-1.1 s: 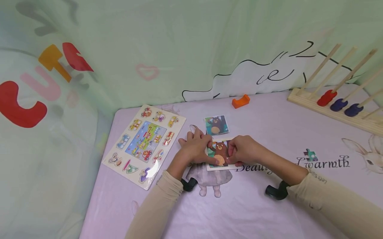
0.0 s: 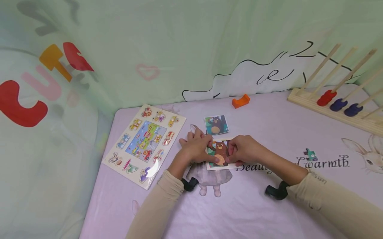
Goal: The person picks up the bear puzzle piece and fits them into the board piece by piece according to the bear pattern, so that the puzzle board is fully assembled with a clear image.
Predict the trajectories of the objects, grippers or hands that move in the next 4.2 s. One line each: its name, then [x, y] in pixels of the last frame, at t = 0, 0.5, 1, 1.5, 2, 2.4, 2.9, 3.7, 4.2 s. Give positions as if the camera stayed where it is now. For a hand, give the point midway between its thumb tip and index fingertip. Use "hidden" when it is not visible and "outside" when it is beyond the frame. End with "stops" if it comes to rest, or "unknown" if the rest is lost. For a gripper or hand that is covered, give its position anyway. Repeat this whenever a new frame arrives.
right hand: [237, 158] [238, 159] [237, 159] [239, 158] [254, 151] [277, 146] [303, 147] [314, 151] [314, 152]

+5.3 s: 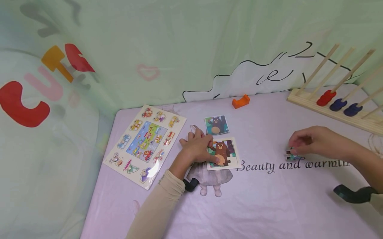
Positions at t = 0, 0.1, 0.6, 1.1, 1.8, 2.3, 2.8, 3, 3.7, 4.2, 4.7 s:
teal corner puzzle piece: [291, 155] [288, 155] [265, 155] [248, 158] [236, 159] [234, 160] stops
left hand: [222, 154] [222, 154] [222, 154] [222, 154] [223, 154] [223, 154] [223, 154] [222, 154] [227, 155] [231, 154] [231, 154]
right hand: [297, 150] [293, 149] [270, 151] [255, 153] [245, 155] [242, 156] [241, 156] [241, 156] [241, 156] [244, 157] [244, 158]

